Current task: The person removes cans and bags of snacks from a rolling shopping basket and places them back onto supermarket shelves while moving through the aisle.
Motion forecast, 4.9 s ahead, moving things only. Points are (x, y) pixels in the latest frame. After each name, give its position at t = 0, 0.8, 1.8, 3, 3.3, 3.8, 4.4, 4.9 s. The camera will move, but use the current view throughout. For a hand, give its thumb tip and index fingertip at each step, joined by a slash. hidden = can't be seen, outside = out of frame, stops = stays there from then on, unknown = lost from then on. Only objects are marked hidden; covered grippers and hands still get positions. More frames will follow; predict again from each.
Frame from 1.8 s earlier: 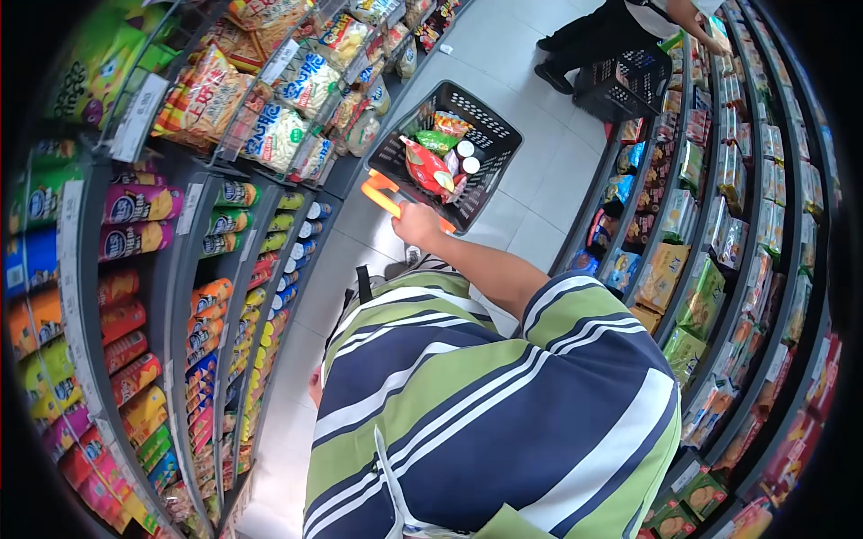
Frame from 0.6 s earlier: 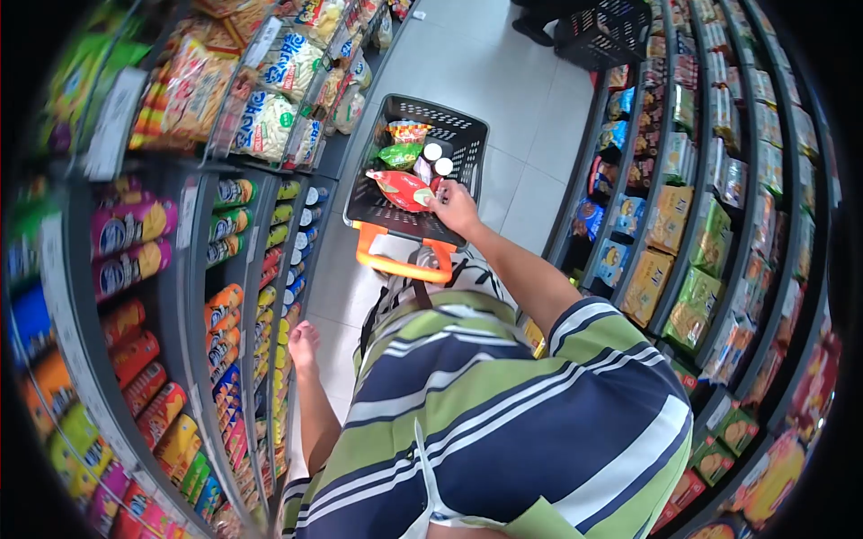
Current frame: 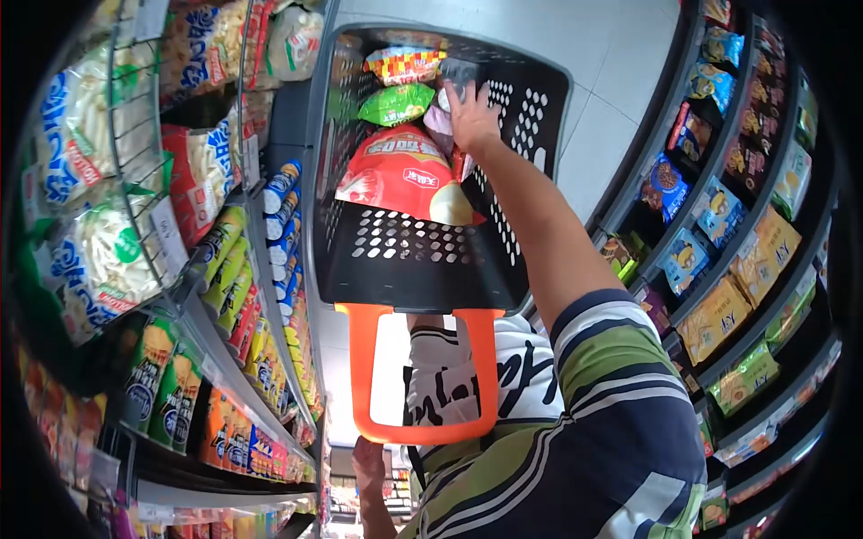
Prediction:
red chip can with white lid: hidden hidden (473, 208) outside outside outside outside (220, 530)
red chip can with white lid: (448, 100) (444, 92) (497, 118) (308, 505) (307, 503) (294, 510) (320, 510) (321, 510)
left hand: (378, 439)/(377, 432) (387, 434)/(388, 429) (367, 442)/(364, 431) (339, 536)/(329, 514) (334, 534)/(323, 513) (312, 535)/(300, 521) (339, 535)/(321, 518) (342, 535)/(324, 519)
right hand: (461, 116)/(451, 82) (458, 99)/(437, 72) (539, 172)/(593, 107) outside/(288, 534) outside outside outside (231, 537)/(212, 537)

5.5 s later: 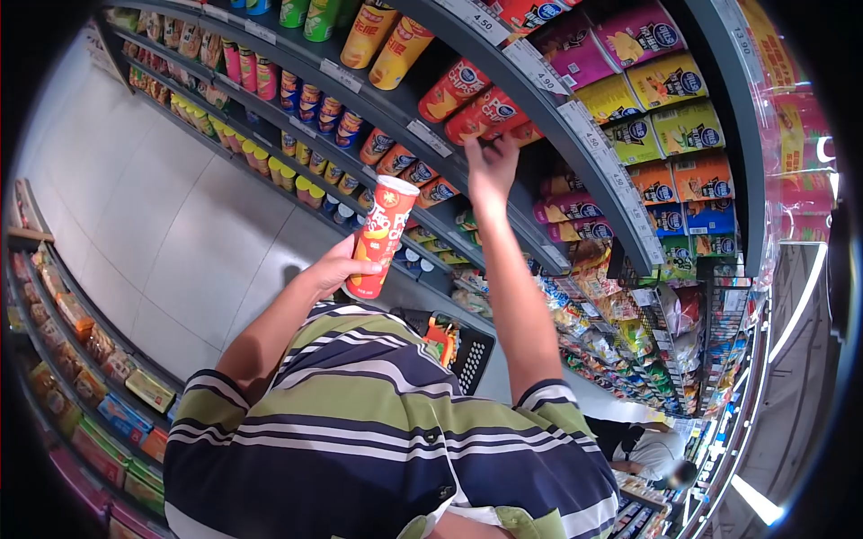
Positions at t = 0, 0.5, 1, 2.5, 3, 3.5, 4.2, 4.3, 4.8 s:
black rolling shopping basket with orange handle: (458, 350) (458, 350) (458, 350) (458, 350) (452, 362) (455, 370) (487, 394) (491, 395) (512, 404)
red chip can with white lid: (380, 239) (485, 203) (519, 151) (505, 145) (505, 145) (505, 145) (505, 145) (505, 145) hidden
left hand: (381, 267)/(384, 237) (425, 253)/(425, 201) (274, 292)/(272, 300) (270, 294)/(269, 300) (312, 224)/(309, 226) (365, 301)/(362, 303) (398, 321)/(392, 313) (404, 328)/(398, 320) (475, 335)/(469, 332)
right hand: (466, 142)/(499, 133) (466, 212)/(491, 184) (511, 157)/(532, 146) (451, 311)/(481, 301) (431, 358)/(430, 371) (447, 368)/(443, 369) (493, 393)/(489, 392) (498, 395)/(493, 396) (521, 408)/(514, 409)

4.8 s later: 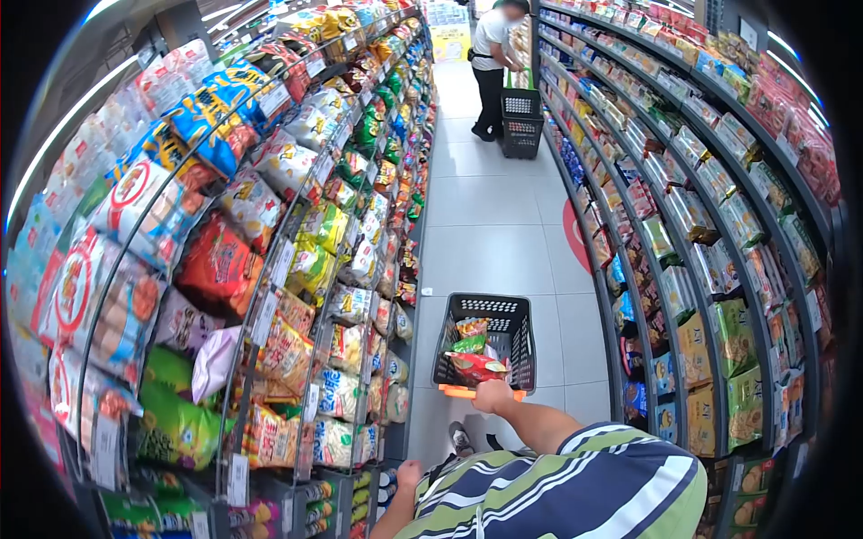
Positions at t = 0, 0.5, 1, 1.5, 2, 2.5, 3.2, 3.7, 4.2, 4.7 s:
black rolling shopping basket with orange handle: (485, 342) (489, 290) (502, 238) (499, 200) (491, 173) (481, 156) (475, 131) (473, 122) (465, 114) (459, 107)
left hand: (418, 461)/(419, 461) (413, 437)/(414, 442) (442, 363)/(441, 367) (451, 322)/(449, 328) (442, 270)/(441, 277) (432, 253)/(430, 259) (452, 202)/(450, 209) (448, 185)/(447, 192) (443, 178)/(441, 185) (434, 167)/(433, 173)
right hand: (478, 399)/(484, 397) (481, 342)/(490, 341) (490, 278)/(494, 279) (493, 232)/(496, 234) (491, 200)/(497, 201) (491, 179)/(497, 179) (480, 148)/(485, 148) (476, 136)/(479, 138) (469, 127)/(474, 128) (463, 117)/(467, 119)

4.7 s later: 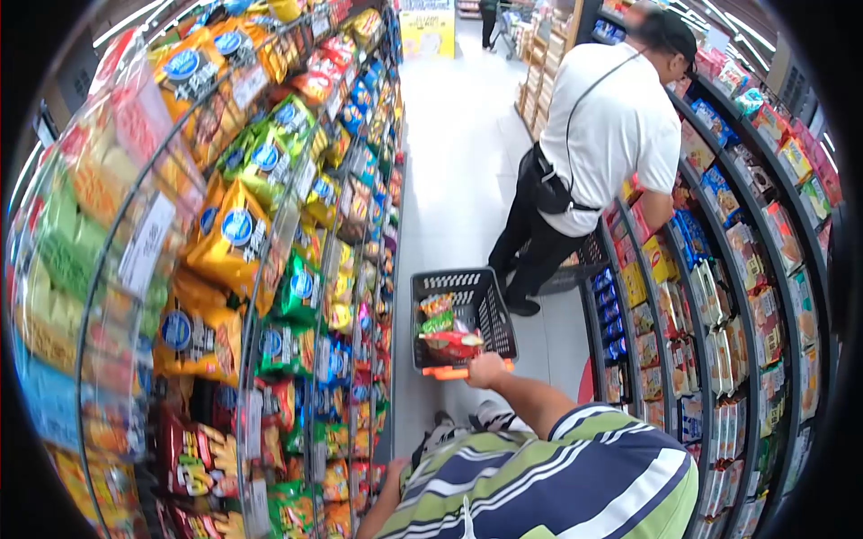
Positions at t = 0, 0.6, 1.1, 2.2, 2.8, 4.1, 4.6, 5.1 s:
black rolling shopping basket with orange handle: (461, 319) (456, 249) (459, 205) (457, 138) (475, 116) (482, 94) (474, 81) (472, 75)
left hand: (409, 460)/(408, 461) (407, 415)/(407, 418) (403, 349)/(403, 353) (400, 227)/(399, 234) (415, 195)/(414, 202) (443, 127)/(442, 133) (449, 132)/(449, 137) (483, 117)/(481, 123)
right hand: (469, 378)/(477, 374) (459, 301)/(467, 300) (452, 248)/(459, 249) (445, 161)/(452, 165) (461, 132)/(467, 135) (499, 110)/(499, 113) (498, 89)/(499, 91) (496, 83)/(495, 84)

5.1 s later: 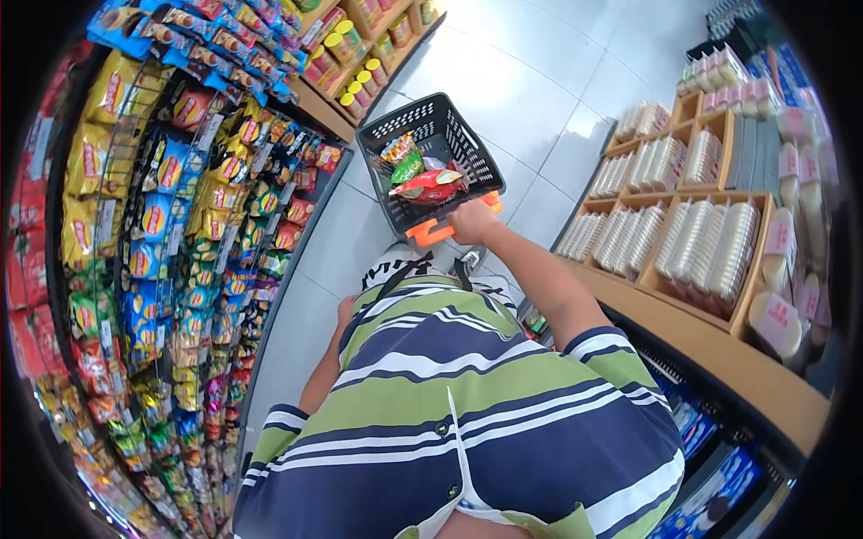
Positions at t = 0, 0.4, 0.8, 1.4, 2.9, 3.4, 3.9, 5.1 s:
black rolling shopping basket with orange handle: (429, 164) (415, 159) (398, 158) (392, 167) (393, 173) (390, 175) (390, 174) (424, 164)
large red bag of tomato chips: (429, 187) (429, 187) (429, 187) (429, 187) (432, 193) (397, 175) (272, 229) (275, 223)
left hand: (364, 298)/(362, 298) (374, 293)/(373, 291) (375, 273)/(374, 271) (376, 297)/(381, 300) (405, 202)/(397, 199) (363, 198)/(362, 198) (263, 272)/(268, 269) (184, 337)/(183, 318)
right hand: (459, 232)/(461, 228) (459, 209)/(459, 205) (441, 223)/(453, 198) (445, 215)/(447, 205) (465, 163)/(456, 160) (465, 156)/(460, 157) (457, 118)/(454, 120) (336, 246)/(276, 204)

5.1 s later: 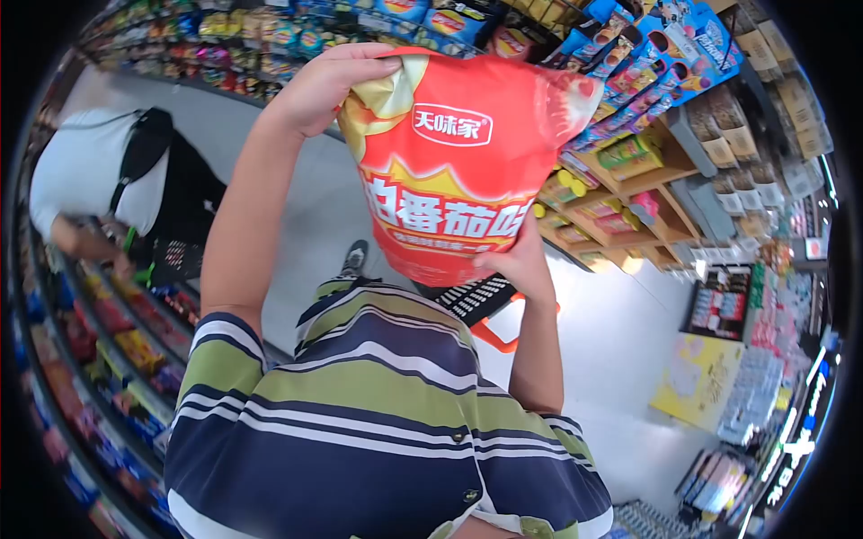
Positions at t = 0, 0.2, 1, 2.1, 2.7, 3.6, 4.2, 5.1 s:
black rolling shopping basket with orange handle: (472, 294) (472, 294) (472, 294) (472, 294) (472, 294) (472, 294) (472, 294) (448, 249)
large red bag of tomato chips: (456, 164) (405, 126) (374, 78) hidden hidden hidden hidden hidden
left hand: (391, 62)/(407, 61) (361, 19)/(377, 23) (311, 124)/(322, 78) unknown
right hand: (469, 261)/(502, 189) (414, 198)/(447, 152) (388, 123)/(410, 98) (466, 152)/(469, 145) (405, 184)/(426, 184) (400, 206)/(421, 200) (415, 296)/(412, 303) (421, 287)/(420, 294)

